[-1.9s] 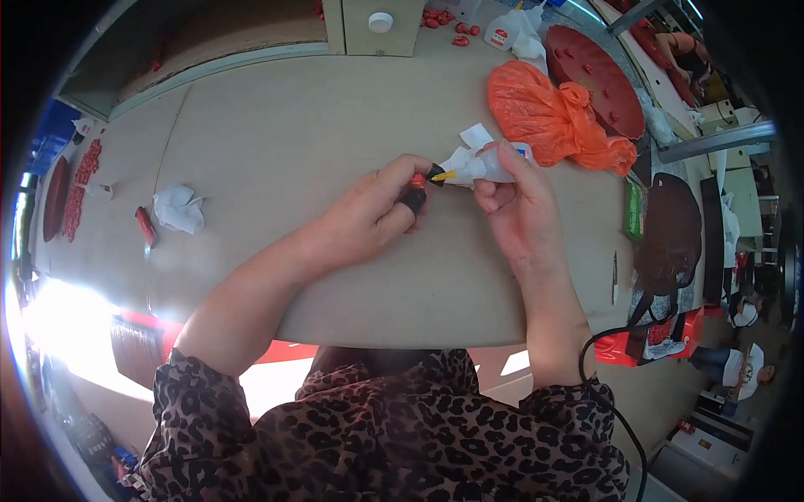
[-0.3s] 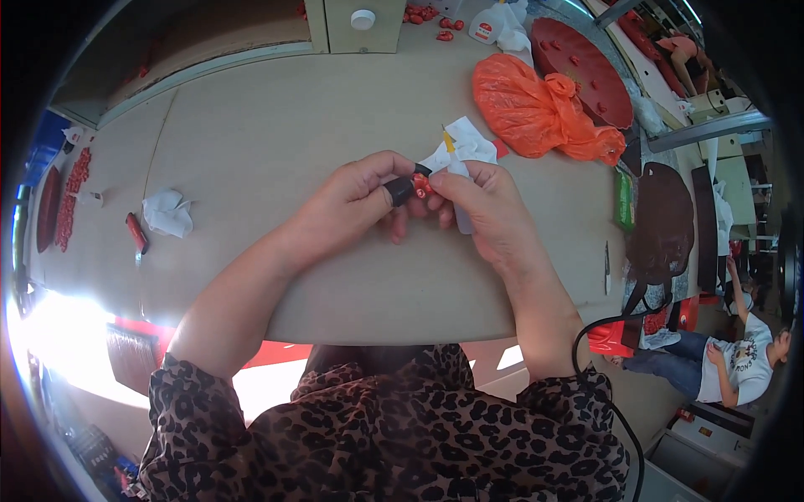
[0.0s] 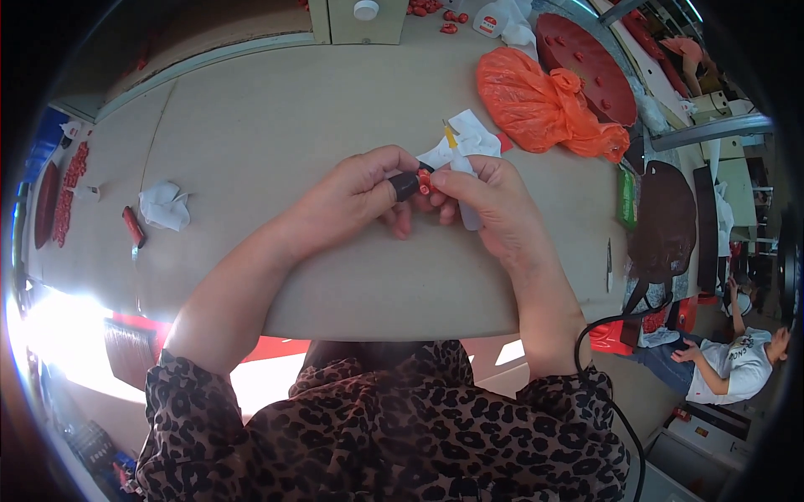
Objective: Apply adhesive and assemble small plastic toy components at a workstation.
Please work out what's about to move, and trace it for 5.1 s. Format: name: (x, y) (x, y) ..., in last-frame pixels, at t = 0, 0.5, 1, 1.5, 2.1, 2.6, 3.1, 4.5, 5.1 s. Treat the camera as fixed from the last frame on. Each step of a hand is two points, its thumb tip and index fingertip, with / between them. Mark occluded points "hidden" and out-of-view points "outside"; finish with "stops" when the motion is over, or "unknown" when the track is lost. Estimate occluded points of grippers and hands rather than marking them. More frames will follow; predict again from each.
small glue bottle with yellow nozzle: (465, 183) (455, 184) (456, 182) (458, 185) (477, 174) (462, 182) (490, 167) (460, 172) (475, 160)
red plastic toy body: (423, 179) (418, 188) (418, 190) (419, 196) (414, 157) (391, 124) (422, 167) (417, 177) (401, 146)
small red plastic toy piece: (425, 190) (420, 200) (419, 201) (420, 207) (445, 158) (439, 208) (453, 228) stops
left hand: (405, 186)/(423, 184) (405, 210)/(421, 196) (405, 209)/(420, 199) (396, 211)/(424, 200) (396, 169)/(418, 156) (377, 132)/(397, 121) (406, 167)/(428, 162) (403, 194)/(404, 169) (393, 164)/(388, 144)
right hand: (441, 176)/(431, 184) (432, 191)/(431, 194) (433, 194)/(431, 196) (434, 196)/(433, 197) (454, 162)/(447, 164) (444, 192)/(444, 197) (460, 173)/(455, 148) (425, 190)/(427, 176) (482, 142)/(463, 132)

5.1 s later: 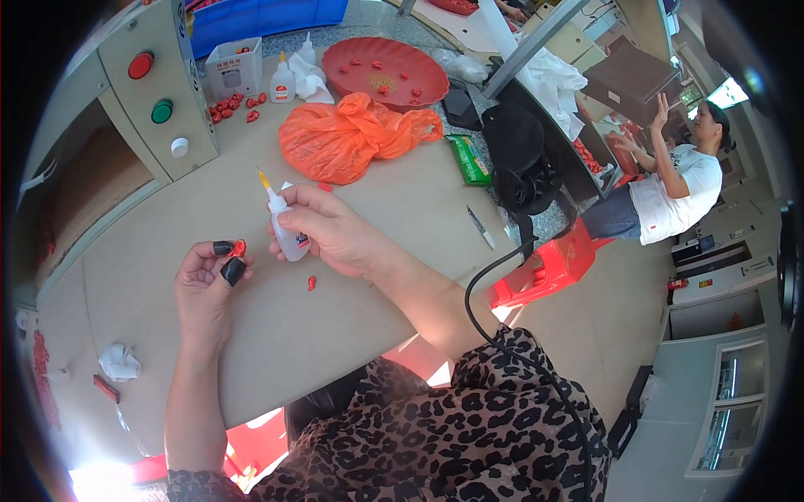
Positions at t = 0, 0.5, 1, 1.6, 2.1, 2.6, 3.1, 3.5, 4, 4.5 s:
small glue bottle with yellow nozzle: (288, 228) (295, 211) (306, 203) (299, 217) (298, 218) (297, 217) (297, 217) (299, 215) (302, 211) hidden
right hand: (281, 215)/(273, 212) (298, 207)/(290, 195) (312, 189)/(305, 187) (298, 211)/(297, 202) (296, 212)/(296, 203) (295, 212)/(296, 203) (295, 211)/(296, 204) (299, 210)/(297, 203) (299, 203)/(301, 200) unknown

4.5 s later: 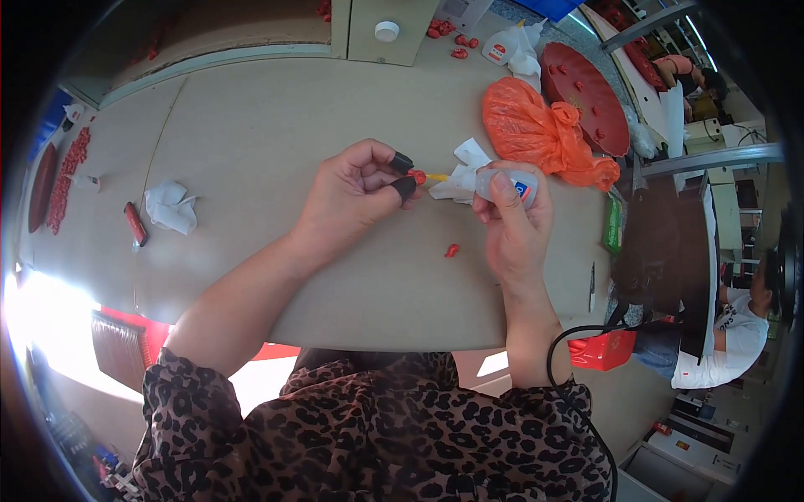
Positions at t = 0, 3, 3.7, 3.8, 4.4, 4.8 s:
small glue bottle with yellow nozzle: hidden hidden (510, 178) (519, 167) (471, 191) (475, 191)
red plastic toy body: (416, 177) (413, 169) (412, 168) (412, 168) (424, 181) (431, 186)
left hand: (402, 186)/(404, 169) (406, 183)/(391, 179) (403, 183)/(391, 175) (403, 185)/(393, 175) (414, 195)/(407, 187) (417, 201)/(415, 188)

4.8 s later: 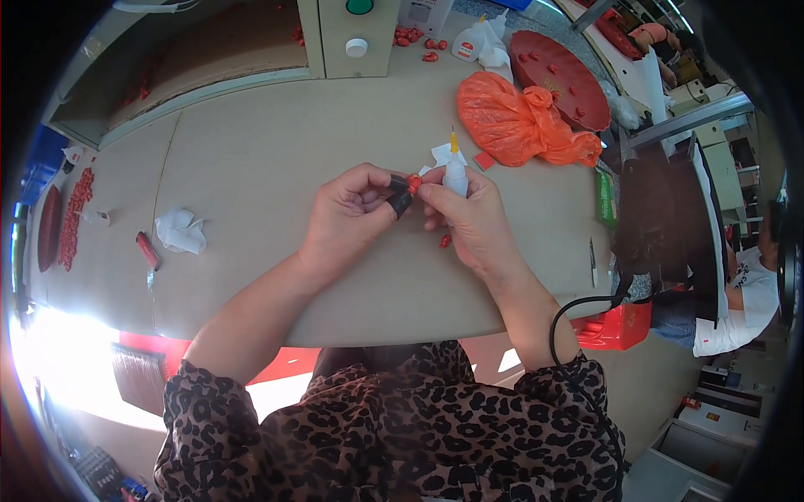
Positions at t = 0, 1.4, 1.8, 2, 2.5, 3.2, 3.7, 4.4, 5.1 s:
small glue bottle with yellow nozzle: (456, 182) (472, 163) (469, 167) (468, 165) (471, 166) (468, 168) (469, 168) (458, 180) (457, 196)
red plastic toy body: (413, 183) (392, 176) (394, 177) (395, 177) (393, 174) (392, 171) (392, 170) (403, 177) (413, 189)
left hand: (403, 199)/(399, 187) (385, 190)/(386, 169) (388, 188)/(376, 154) (386, 188)/(374, 154) (384, 186)/(376, 152) (378, 188)/(381, 154) (381, 188)/(381, 153) (390, 190)/(393, 162) (396, 192)/(405, 177)
right hand: (426, 189)/(427, 182) (477, 159)/(472, 153) (472, 165)/(469, 153) (471, 163)/(469, 153) (475, 162)/(472, 155) (470, 162)/(469, 158) (471, 162)/(470, 159) (461, 165)/(453, 164) (427, 189)/(425, 187)

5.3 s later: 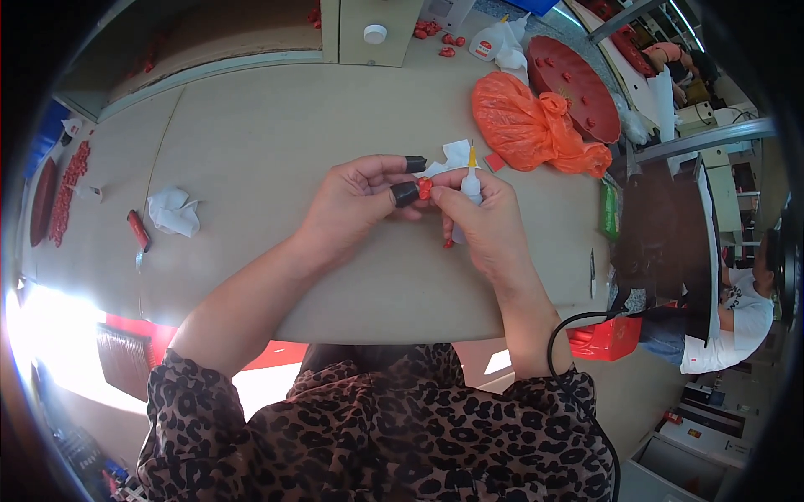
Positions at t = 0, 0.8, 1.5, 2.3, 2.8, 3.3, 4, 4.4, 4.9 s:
small glue bottle with yellow nozzle: (469, 196) (513, 196) (494, 243) (467, 203) stops
red plastic toy body: (425, 188) (412, 165) (416, 162) (421, 182) (426, 185) (426, 187) (424, 193) (423, 184) (422, 182)
small red plastic toy piece: (448, 243) (448, 243) (461, 229) (431, 180) (434, 183) (432, 186) hidden hidden hidden
left hand: (414, 187)/(421, 169) (405, 174)/(414, 157) (405, 167)/(415, 151) (412, 187)/(419, 169) (414, 191)/(422, 171) (411, 194)/(424, 176) (403, 205)/(419, 193) (406, 184)/(420, 172) (402, 196)/(426, 178)
right hand: (438, 190)/(435, 187) (482, 194)/(484, 196) (471, 236)/(475, 233) (449, 183)/(439, 183) (453, 184)/(444, 186) (451, 185)/(443, 190) (435, 195)/(433, 193) stops

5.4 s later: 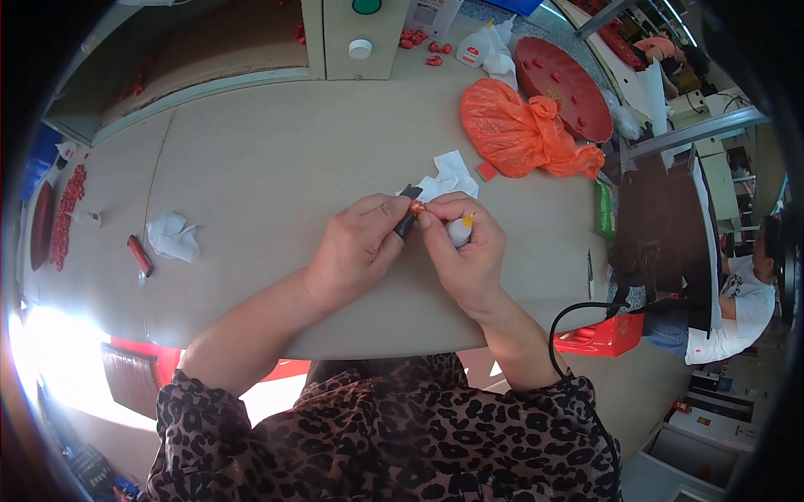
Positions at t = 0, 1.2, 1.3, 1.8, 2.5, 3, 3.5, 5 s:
small glue bottle with yellow nozzle: (459, 233) (455, 223) (457, 223) (459, 229) (453, 236) (449, 244) (447, 246) (452, 222)
right hand: (426, 218)/(432, 214) (425, 213)/(418, 213) (426, 214)/(419, 213) (426, 223)/(427, 221) (420, 228)/(426, 225) (417, 234)/(420, 226) (416, 232)/(425, 225) (420, 210)/(419, 211)

